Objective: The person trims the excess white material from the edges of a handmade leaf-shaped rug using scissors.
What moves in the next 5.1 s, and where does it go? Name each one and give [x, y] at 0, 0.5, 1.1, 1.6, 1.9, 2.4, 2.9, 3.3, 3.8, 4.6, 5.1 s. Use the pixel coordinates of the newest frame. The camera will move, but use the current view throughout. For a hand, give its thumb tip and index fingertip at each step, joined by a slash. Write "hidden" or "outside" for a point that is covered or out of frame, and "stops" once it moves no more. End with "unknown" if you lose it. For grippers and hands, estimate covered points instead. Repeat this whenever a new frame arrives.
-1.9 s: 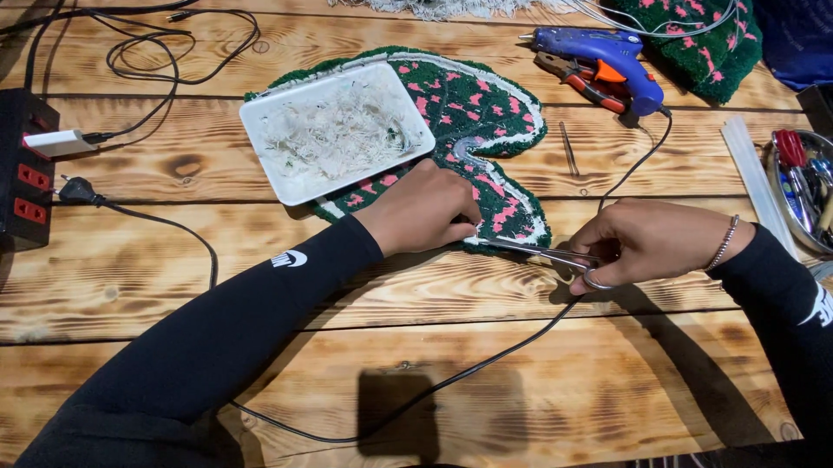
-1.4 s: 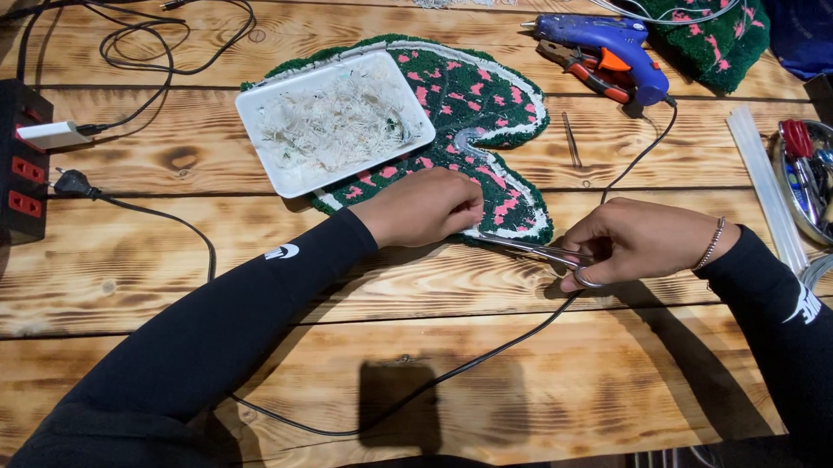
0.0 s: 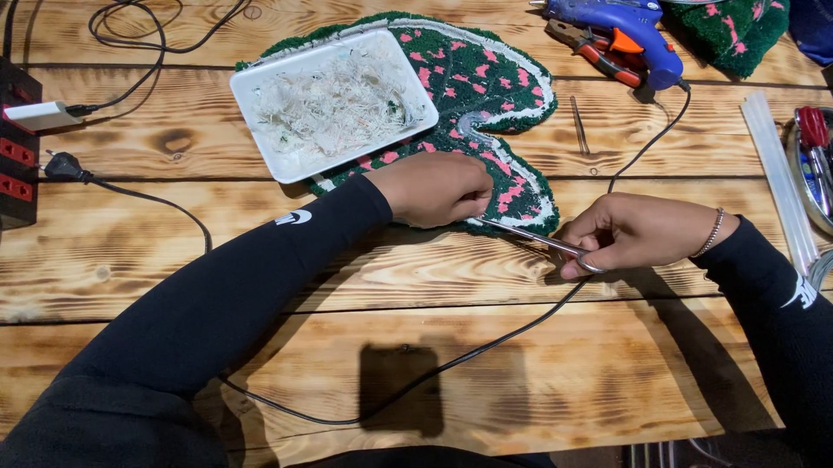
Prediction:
right hand: [573, 272]/[609, 254] [571, 274]/[609, 257] [561, 279]/[567, 270] [570, 268]/[559, 263] [552, 283]/[567, 268] [555, 278]/[555, 265] [559, 276]/[548, 264] [559, 276]/[550, 264] [559, 274]/[552, 262] [557, 272]/[548, 259] [542, 280]/[565, 259]

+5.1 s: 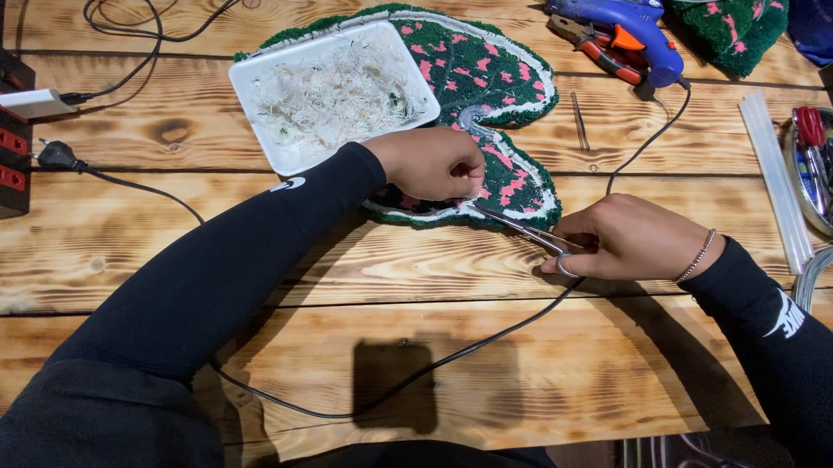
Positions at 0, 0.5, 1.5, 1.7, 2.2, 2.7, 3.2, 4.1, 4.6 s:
left hand: [478, 195]/[467, 192] [478, 195]/[467, 191] [478, 194]/[467, 193] [480, 195]/[467, 194] [478, 193]/[463, 192] [471, 190]/[461, 188] [467, 201]/[458, 194] [457, 201]/[467, 187] [457, 202]/[468, 188]
right hand: [542, 274]/[565, 254] [547, 270]/[548, 257] [553, 266]/[556, 249] [558, 264]/[552, 252] [553, 269]/[566, 246] [555, 266]/[552, 252] stops

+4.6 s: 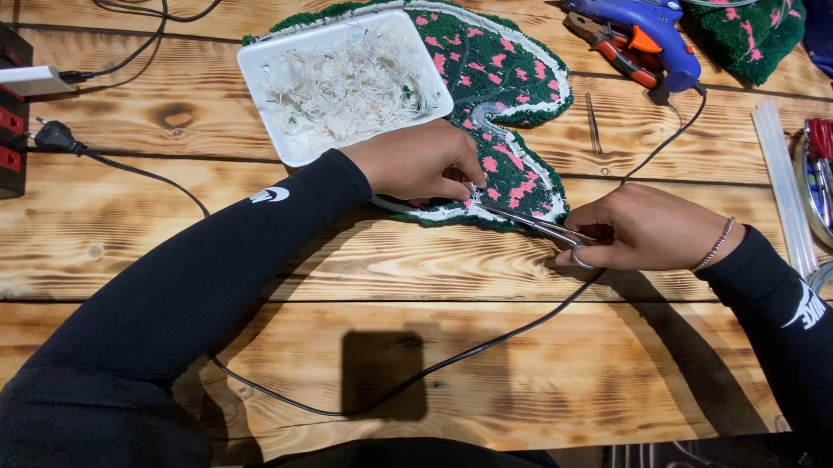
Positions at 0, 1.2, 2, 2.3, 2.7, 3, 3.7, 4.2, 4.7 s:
metal scissors: [541, 226] [539, 222] [538, 219] [535, 217] [552, 203] [556, 200] [599, 188] [577, 169] [581, 147]
white foam tray of yarn scraps: [345, 85] [345, 85] [345, 85] [345, 85] [345, 85] [345, 85] [345, 85] [368, 109] outside
left hand: [467, 198]/[478, 184] [476, 195]/[468, 190] [480, 189]/[466, 184] [482, 185]/[464, 184] [435, 104]/[426, 99] [393, 79]/[380, 69] [341, 68]/[334, 42] [284, 90]/[287, 86] outside
right hand: [563, 267]/[565, 249] [558, 264]/[559, 244] [564, 256]/[554, 239] [563, 247]/[557, 237] [577, 245]/[583, 216] [574, 245]/[577, 209] [594, 226]/[609, 223] [566, 207]/[573, 196] [573, 182]/[577, 171]

